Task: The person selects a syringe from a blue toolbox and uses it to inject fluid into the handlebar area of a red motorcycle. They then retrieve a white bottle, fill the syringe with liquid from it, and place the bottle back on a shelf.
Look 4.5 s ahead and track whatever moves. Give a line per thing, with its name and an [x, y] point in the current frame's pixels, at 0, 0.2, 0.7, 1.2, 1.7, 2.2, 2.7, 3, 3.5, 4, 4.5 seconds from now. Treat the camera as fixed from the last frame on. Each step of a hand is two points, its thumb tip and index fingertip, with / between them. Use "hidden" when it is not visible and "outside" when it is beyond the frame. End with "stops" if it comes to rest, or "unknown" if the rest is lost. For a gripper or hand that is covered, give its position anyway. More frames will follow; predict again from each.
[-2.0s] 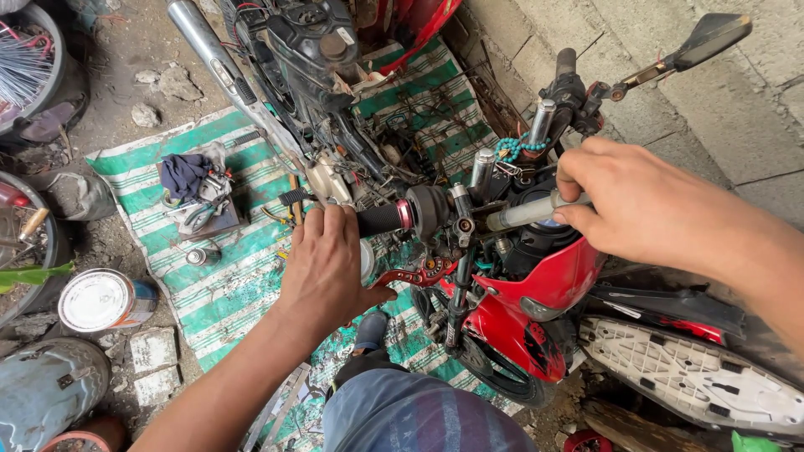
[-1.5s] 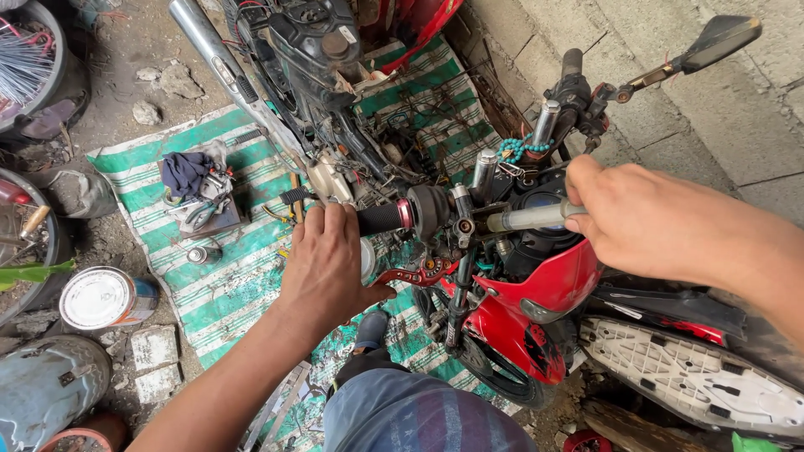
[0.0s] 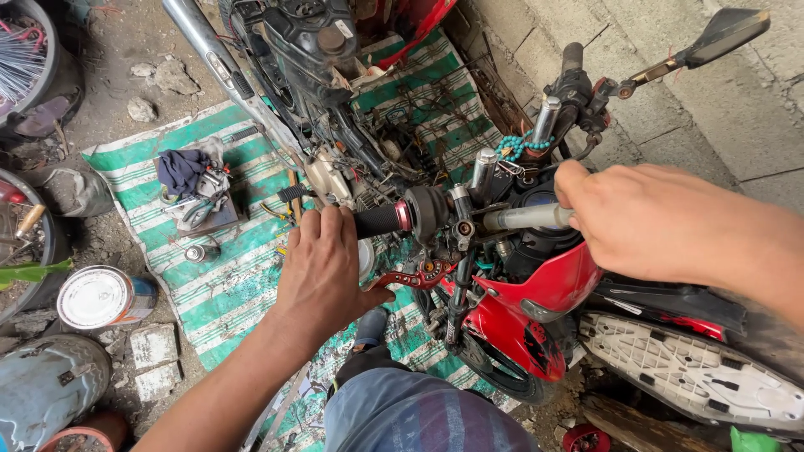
clear plastic syringe: [528, 217] [528, 217] [533, 219] [532, 222] [536, 223] [539, 222] [540, 222] [540, 221] [544, 222] [563, 242] [593, 232]
right hand: [580, 218]/[589, 214] [568, 220]/[597, 207] [568, 217]/[604, 211] [596, 217]/[614, 211] [569, 230]/[621, 224] [569, 227]/[621, 215] [565, 229]/[621, 211] [564, 229]/[620, 208] [580, 226]/[631, 208] [622, 250]/[617, 250] [644, 247]/[633, 253]

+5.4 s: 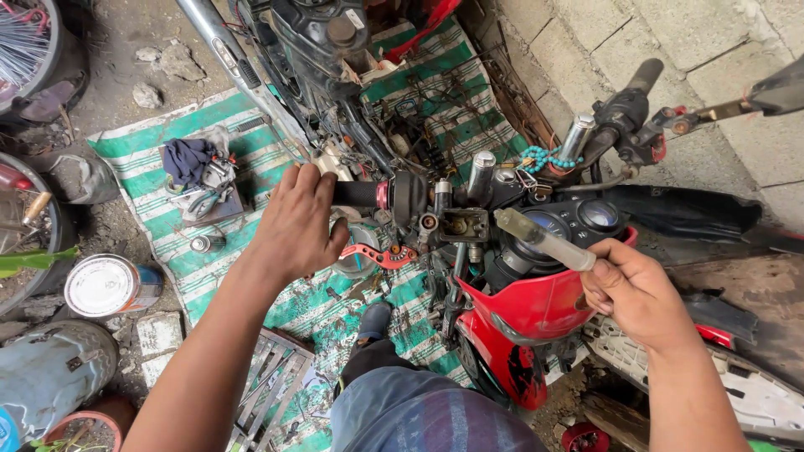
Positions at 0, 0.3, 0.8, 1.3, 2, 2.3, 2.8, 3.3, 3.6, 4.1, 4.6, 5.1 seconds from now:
clear plastic syringe: [546, 242] [527, 227] [518, 213] [507, 203] [505, 198] [472, 190] [448, 174] [441, 169] stops
left hand: [349, 224]/[330, 196] [338, 196]/[329, 167] [340, 176]/[331, 133] [336, 155]/[333, 117] [334, 140]/[341, 108] [296, 160]/[288, 139] [296, 381]/[294, 402] [297, 365]/[291, 368] [293, 383]/[287, 391] [294, 379]/[284, 383] [297, 372]/[283, 382] [296, 376]/[287, 387]
right hand: [593, 264]/[582, 272] [578, 253]/[571, 255] [567, 238]/[555, 240] [555, 227]/[546, 232] [552, 226]/[539, 216] [521, 205]/[525, 214] [477, 176]/[510, 171] [465, 161]/[500, 157] [461, 158]/[501, 161] stops

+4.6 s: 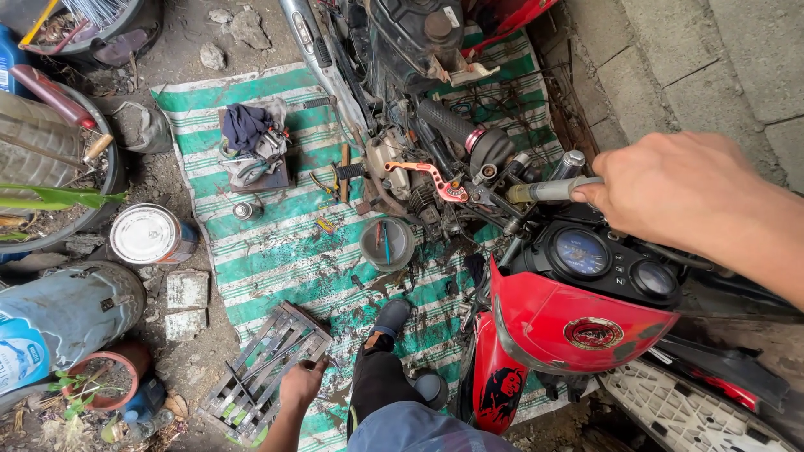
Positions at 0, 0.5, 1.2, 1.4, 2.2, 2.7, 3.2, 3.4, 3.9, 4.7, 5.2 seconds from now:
clear plastic syringe: [550, 191] [551, 189] [559, 196] [551, 206] [695, 305] outside outside outside outside outside outside
left hand: [328, 356]/[309, 363] [326, 359]/[314, 368] [321, 360]/[310, 368] [319, 353]/[308, 362] [327, 351]/[318, 355] [388, 407]/[375, 399] outside outside outside outside outside
right hand: [581, 187]/[616, 194] [579, 186]/[618, 194] [607, 203]/[641, 214] [597, 221]/[607, 234] [716, 367]/[667, 361] outside outside outside outside outside unknown

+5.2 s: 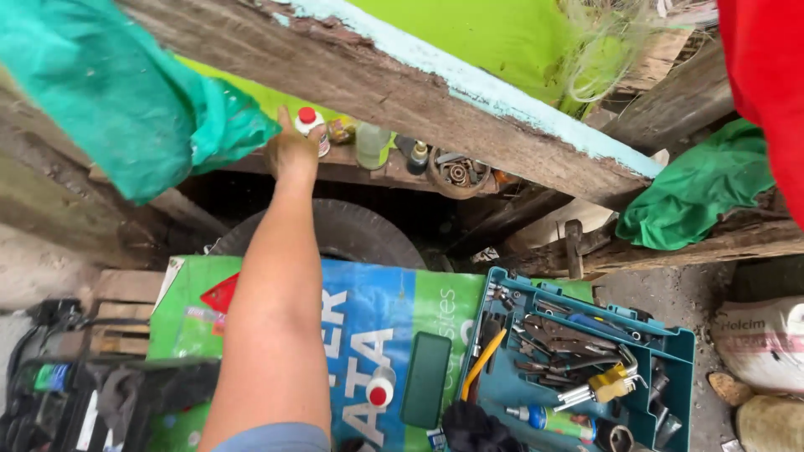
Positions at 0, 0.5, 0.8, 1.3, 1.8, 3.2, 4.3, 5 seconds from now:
clear plastic syringe: outside outside [591, 426] outside outside outside outside outside
white bottle with red cap: [313, 132] [328, 178] outside outside outside outside outside outside
left hand: [320, 129]/[283, 109] [325, 175]/[310, 171] outside outside outside outside outside outside

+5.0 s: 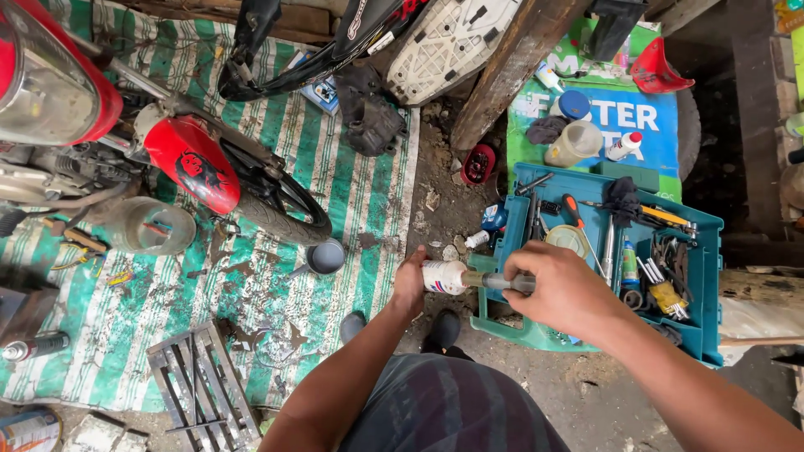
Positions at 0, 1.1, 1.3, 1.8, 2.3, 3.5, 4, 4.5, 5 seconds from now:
clear plastic syringe: [496, 281] [491, 278] [489, 277] [498, 268] [496, 268] [521, 268] [520, 268] [524, 279] [524, 280]
white bottle with red cap: [443, 277] [459, 276] [458, 276] [457, 266] [452, 269] [452, 273] [457, 272] stops
left hand: [424, 249]/[433, 262] [438, 249]/[448, 262] [440, 248]/[450, 261] [437, 239]/[447, 253] [435, 241]/[446, 255] [440, 244]/[442, 260] [442, 243]/[448, 258] stops
right hand: [514, 293]/[508, 280] [522, 286]/[520, 279] [516, 286]/[515, 279] [514, 286]/[500, 263] [515, 270]/[490, 256] [542, 272]/[529, 254] [557, 268]/[541, 251] [567, 290]/[568, 287] [561, 294]/[578, 291]

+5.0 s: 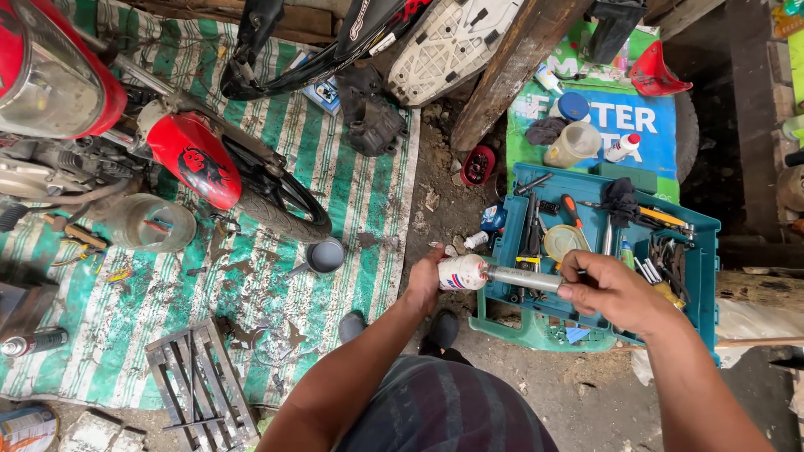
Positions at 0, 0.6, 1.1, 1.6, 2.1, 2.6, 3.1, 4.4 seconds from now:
clear plastic syringe: [524, 279] [531, 278] [534, 277] [536, 273] [536, 271] [530, 278] [520, 280] [631, 272]
white bottle with red cap: [461, 272] [468, 273] [472, 274] [472, 269] [474, 271] [476, 276] [474, 278] [524, 248]
left hand: [442, 245]/[450, 257] [446, 244]/[459, 259] [450, 246]/[456, 266] [448, 242]/[461, 258] [453, 243]/[464, 256] [458, 247]/[465, 262] [455, 250]/[461, 263] [520, 222]/[517, 234]
right hand: [560, 293]/[577, 290] [566, 291]/[587, 286] [564, 283]/[587, 282] [569, 284]/[595, 283] [570, 274]/[579, 275] [548, 281]/[548, 267] [539, 268]/[558, 273] [647, 282]/[639, 272]

